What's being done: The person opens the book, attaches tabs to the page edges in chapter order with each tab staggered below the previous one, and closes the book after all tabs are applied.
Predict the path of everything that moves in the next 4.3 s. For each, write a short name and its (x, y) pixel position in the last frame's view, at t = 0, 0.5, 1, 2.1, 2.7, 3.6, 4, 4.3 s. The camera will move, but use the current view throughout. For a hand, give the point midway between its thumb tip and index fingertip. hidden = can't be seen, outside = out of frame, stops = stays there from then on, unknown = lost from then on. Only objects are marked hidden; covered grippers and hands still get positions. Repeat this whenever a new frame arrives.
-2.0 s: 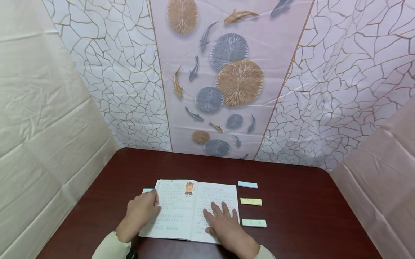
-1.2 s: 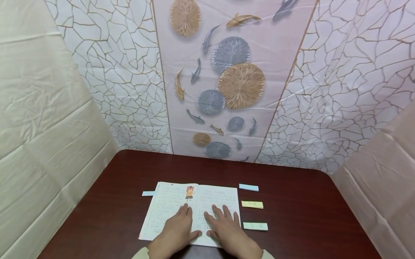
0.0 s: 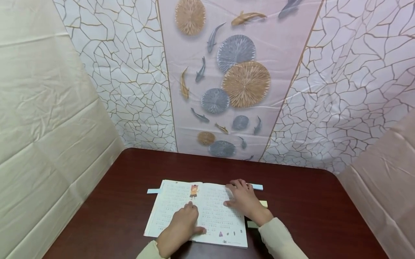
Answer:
left hand: (204, 220) (204, 219) (210, 221) (206, 209) (165, 204) (184, 204) (195, 211) (202, 215)
right hand: (228, 193) (233, 183) (216, 204) (212, 202) (211, 219) stops

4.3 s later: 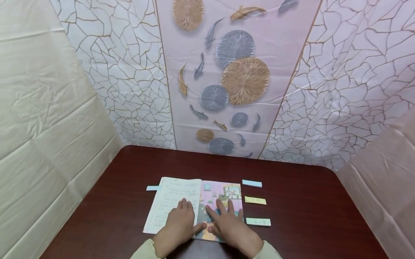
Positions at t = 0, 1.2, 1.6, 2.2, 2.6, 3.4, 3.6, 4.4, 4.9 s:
left hand: (201, 213) (202, 215) (203, 215) (208, 205) (207, 200) (195, 200) (178, 198) (168, 202) (203, 217)
right hand: (211, 216) (227, 186) (232, 183) (215, 203) (211, 203) (210, 202) (211, 211) unknown

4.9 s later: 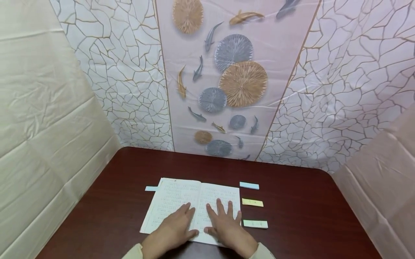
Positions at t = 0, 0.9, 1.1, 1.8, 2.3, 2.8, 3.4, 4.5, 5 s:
left hand: (201, 219) (204, 222) (204, 224) (204, 222) (207, 215) (213, 208) (180, 204) (188, 206) (202, 212)
right hand: (210, 216) (227, 192) (228, 191) (229, 180) (218, 196) (212, 200) (211, 210) stops

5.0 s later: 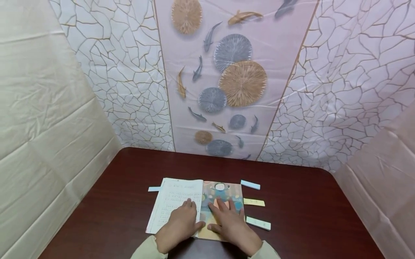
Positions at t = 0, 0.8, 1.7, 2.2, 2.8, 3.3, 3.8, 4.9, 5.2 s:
left hand: (203, 212) (204, 214) (203, 215) (208, 214) (203, 209) (168, 200) (167, 210) (205, 216) (204, 216)
right hand: (211, 213) (227, 189) (230, 187) (218, 203) (216, 207) (214, 216) (214, 216) (214, 216) (218, 211)

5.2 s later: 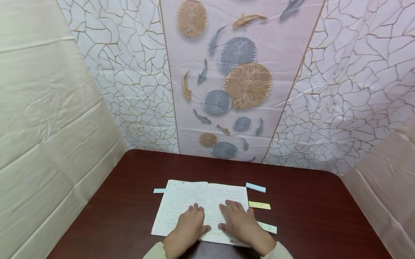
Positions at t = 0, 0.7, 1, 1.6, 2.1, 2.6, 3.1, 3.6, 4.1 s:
left hand: (209, 218) (209, 220) (209, 219) (209, 218) (209, 219) (219, 210) (210, 200) (175, 198) (170, 209)
right hand: (223, 213) (233, 192) (232, 194) (233, 195) (221, 212) (220, 213) (221, 216) stops

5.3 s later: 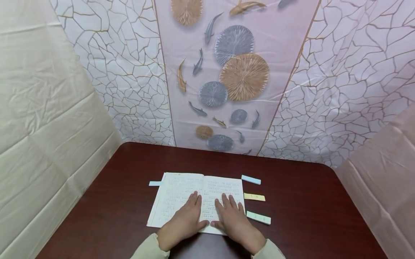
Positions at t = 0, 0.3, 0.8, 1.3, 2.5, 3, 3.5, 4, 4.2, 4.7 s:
yellow sticky tab pad: (254, 197) (254, 197) (254, 197) (253, 197) (219, 209) (218, 211) (221, 217) stops
single yellow sticky tab: hidden hidden hidden hidden hidden hidden hidden hidden (217, 219) (244, 212)
left hand: (209, 209) (208, 210) (209, 210) (209, 210) (208, 213) (209, 210) (218, 218) (217, 218) (215, 212) (224, 217)
right hand: (217, 211) (220, 210) (248, 192) (254, 197) (224, 210) (222, 212) (224, 208) (225, 211) (227, 209) (244, 199)

